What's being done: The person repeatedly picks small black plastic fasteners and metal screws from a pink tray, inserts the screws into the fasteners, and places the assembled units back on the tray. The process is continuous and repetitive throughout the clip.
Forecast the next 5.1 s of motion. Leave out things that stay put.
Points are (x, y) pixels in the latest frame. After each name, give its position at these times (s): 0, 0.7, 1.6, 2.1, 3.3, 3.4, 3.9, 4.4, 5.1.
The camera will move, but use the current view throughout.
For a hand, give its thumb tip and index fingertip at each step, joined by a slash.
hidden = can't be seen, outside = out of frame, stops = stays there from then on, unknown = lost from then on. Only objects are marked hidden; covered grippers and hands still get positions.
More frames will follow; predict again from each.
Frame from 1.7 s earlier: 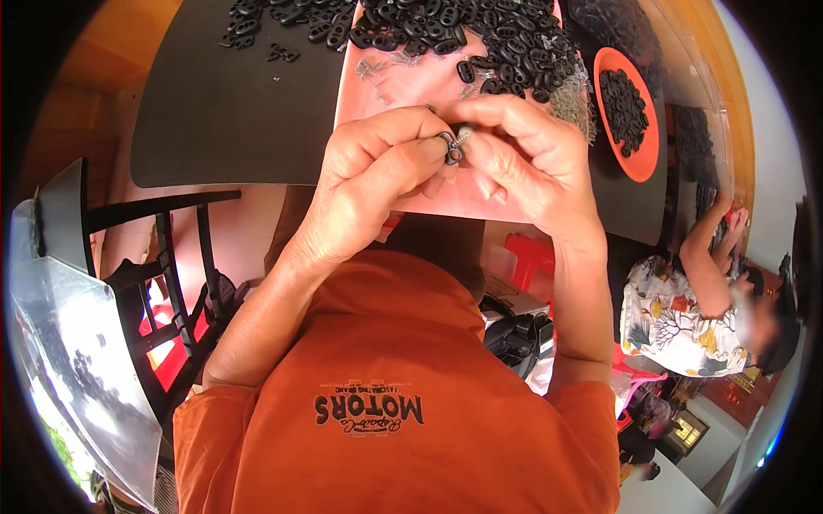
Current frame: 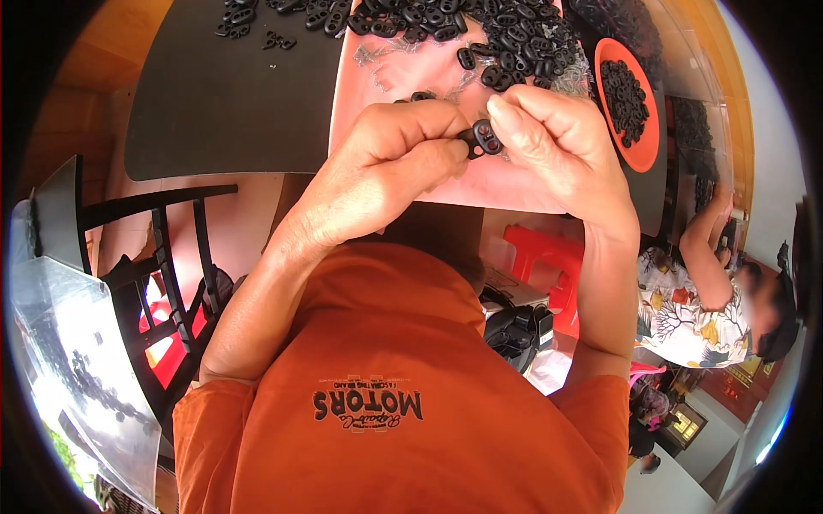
black plastic cord-lock insert: (471, 143) (468, 139) (472, 140) hidden (493, 169) (501, 178) hidden hidden hidden
black oval cord-lock shell: (487, 136) (480, 135) (481, 132) (474, 156) (495, 158) (502, 168) (510, 179) hidden hidden
left hand: (460, 150)/(443, 174) (466, 141)/(461, 166) (445, 131)/(455, 161) (454, 143)/(454, 170) (500, 190)/(478, 160) (508, 204)/(486, 159) (520, 207)/(495, 172) (502, 177)/(467, 177) (487, 173)/(460, 180)
right hand: (486, 114)/(511, 148) (477, 118)/(501, 140) (466, 154)/(480, 108) (458, 167)/(493, 143) (510, 143)/(516, 173) (518, 149)/(520, 184) (532, 157)/(533, 192) (628, 97)/(619, 101) (505, 54)/(504, 45)

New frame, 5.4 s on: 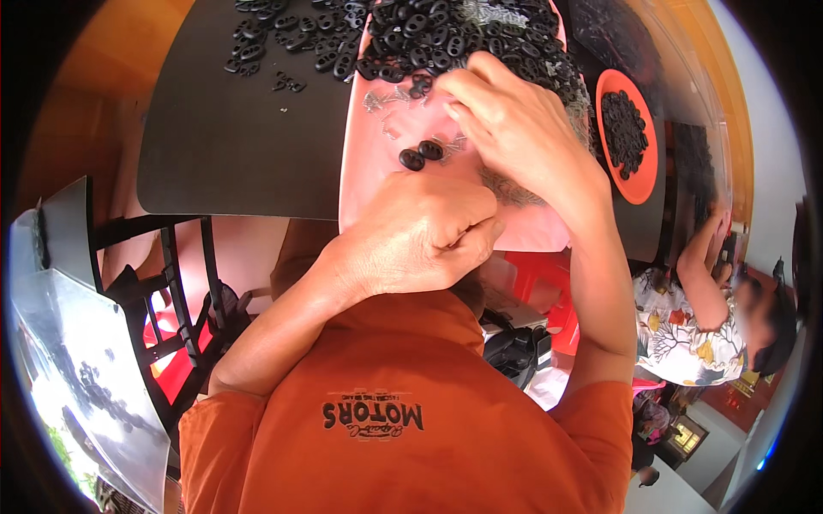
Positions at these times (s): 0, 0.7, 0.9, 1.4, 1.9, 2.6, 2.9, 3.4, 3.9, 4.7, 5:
black plastic cord-lock insert: hidden (425, 96) (426, 99) (454, 137) (485, 186) (480, 208) (477, 205) (473, 201) (469, 196) (457, 184) (439, 167)
small metal spring: hidden hidden hidden hidden hidden hidden hidden hidden hidden (433, 109) (459, 136)
left hand: (484, 224)/(464, 228) (480, 224)/(465, 225) (479, 222)/(464, 223) (487, 218)/(465, 220) (475, 189)/(467, 190) (468, 197)/(472, 210) (473, 199)/(480, 212) (457, 203)/(460, 205) (447, 196)/(435, 209) (437, 185)/(445, 196) (417, 165)/(432, 170)
right hand: (460, 105)/(449, 87) (464, 111)/(453, 98) (465, 110)/(450, 94) (447, 96)/(453, 89) (497, 195)/(505, 192) (477, 214)/(497, 201) (466, 205)/(493, 197) (472, 184)/(491, 185) (416, 120)/(403, 102) (462, 119)/(469, 113) (479, 155)/(484, 145)

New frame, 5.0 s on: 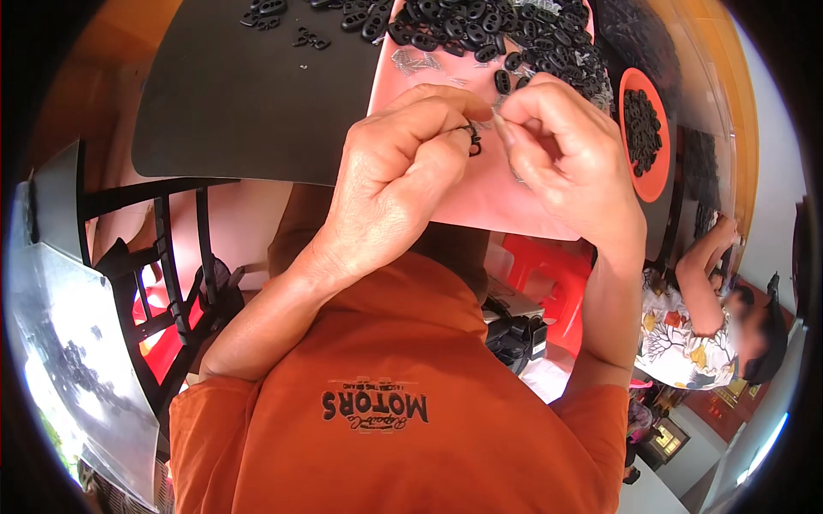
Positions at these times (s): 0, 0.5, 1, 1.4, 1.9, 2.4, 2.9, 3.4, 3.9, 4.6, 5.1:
black plastic cord-lock insert: (473, 140) (470, 150) (482, 136) (484, 139) (493, 145) (489, 148) (489, 151) (497, 154) (494, 158) (498, 167) (499, 168)
small metal spring: (494, 112) (489, 117) (511, 121) (493, 129) hidden hidden hidden (508, 151) hidden hidden (516, 164)
left hand: (451, 135)/(464, 143) (453, 144)/(466, 149) (475, 135)/(483, 139) (478, 153)/(475, 167) (484, 151)/(480, 168) (482, 156)/(476, 171) (488, 157)/(473, 183) (489, 152)/(483, 175) (486, 160)/(478, 177) (483, 174)/(478, 177) (490, 174)/(474, 181)
right hand: (512, 134)/(520, 123) (513, 122)/(507, 111) (521, 128)/(522, 123) (502, 136)/(503, 131) (515, 136)/(515, 136) (508, 141)/(520, 149) (497, 139)/(524, 156) (520, 147)/(529, 156) (510, 154)/(520, 161) (520, 166)/(533, 172) (551, 123)/(546, 122)

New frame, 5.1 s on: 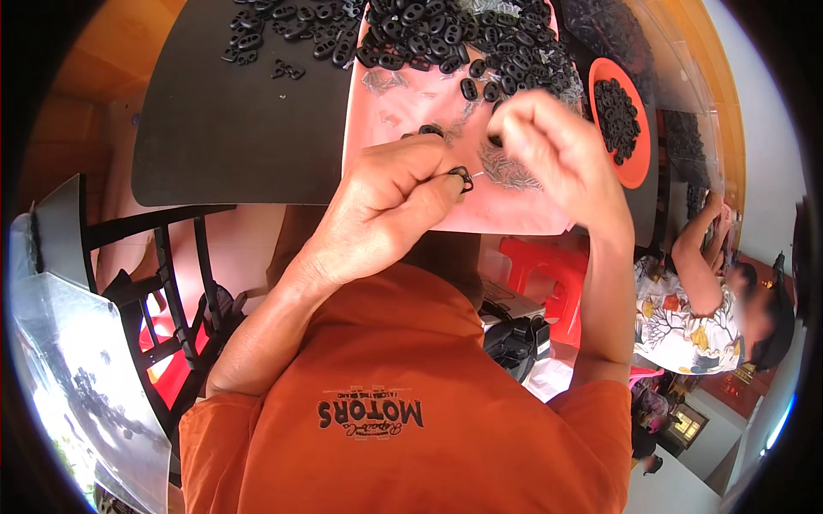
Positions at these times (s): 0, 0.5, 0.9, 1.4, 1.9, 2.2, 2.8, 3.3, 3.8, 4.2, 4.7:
black plastic cord-lock insert: (460, 179) (458, 175) (456, 169) (458, 162) (464, 172) (467, 171) (467, 170) (463, 160) (461, 164) (458, 168) (461, 190)
black oval cord-lock shell: (469, 89) (459, 89) (465, 77) (496, 150) (491, 162) (485, 165) (482, 161) (478, 154) (470, 160) (466, 159) (467, 186)
small metal spring: (476, 173) (473, 169) (470, 164) (471, 156) (475, 167) hidden hidden hidden hidden hidden hidden
left hand: (452, 186)/(439, 194) (445, 180)/(438, 194) (443, 169)/(447, 185) (449, 161)/(457, 174) (454, 174)/(456, 188) (450, 182)/(453, 193) (458, 174)/(451, 197) (459, 166)/(451, 188) (453, 170)/(461, 185) (436, 168)/(445, 191) (442, 176)/(453, 195)
right hand: (506, 130)/(503, 129) (467, 93)/(487, 88) (467, 85)/(484, 97) (504, 139)/(509, 163) (496, 153)/(519, 172) (491, 158)/(509, 172) (483, 153)/(511, 172) (480, 149)/(497, 165) (472, 152)/(477, 157) (450, 188)/(463, 143) (461, 206)/(473, 157)

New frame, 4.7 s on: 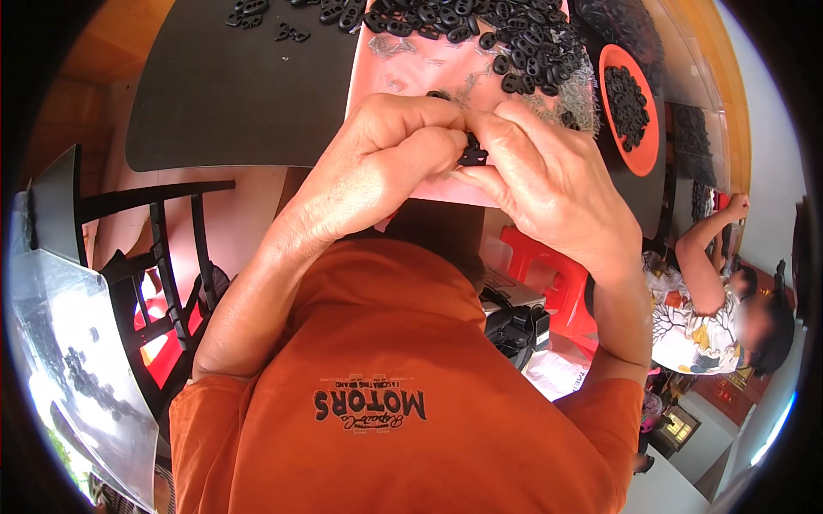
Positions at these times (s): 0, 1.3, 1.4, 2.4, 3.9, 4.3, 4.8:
black plastic cord-lock insert: hidden hidden hidden hidden (492, 46) (487, 52) (479, 63)
left hand: (449, 140)/(459, 163) (456, 132)/(439, 167) (456, 132)/(440, 166) (478, 149)/(435, 177) (471, 157)/(431, 173) (469, 156)/(425, 178) (474, 102)/(474, 122)
right hand: (467, 175)/(482, 123) (492, 168)/(509, 138) (489, 168)/(511, 132) (645, 102)/(636, 111) (506, 51)/(503, 41) (453, 49)/(455, 43) (488, 75)/(491, 61)

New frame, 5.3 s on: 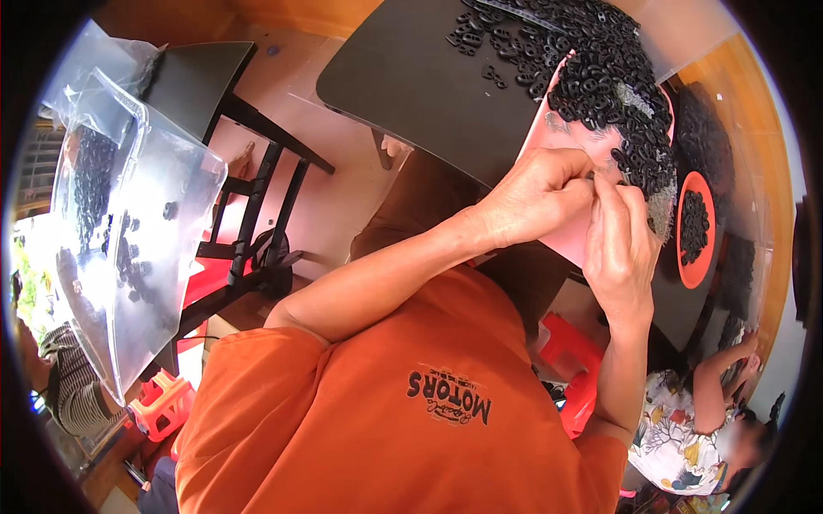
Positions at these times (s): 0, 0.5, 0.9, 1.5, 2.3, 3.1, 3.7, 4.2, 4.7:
black plastic cord-lock insert: (590, 176) (583, 190) (579, 208) (580, 197) hidden (559, 147) (569, 152) (573, 164) (572, 172)
left hand: (587, 184)/(589, 195) (573, 199)/(572, 201) (570, 204)/(565, 208) (570, 197)/(567, 204) (566, 192)/(584, 195) (554, 151)/(559, 165) (556, 158)/(572, 172) (558, 159)/(576, 177) (557, 166)/(575, 160)
right hand: (598, 202)/(601, 172) (595, 185)/(597, 184) (592, 138)/(593, 139) (585, 138)/(598, 139) (597, 154)/(602, 143) (598, 162)/(600, 161) (598, 165)/(604, 161) (599, 156)/(605, 149) (586, 173)/(588, 165)

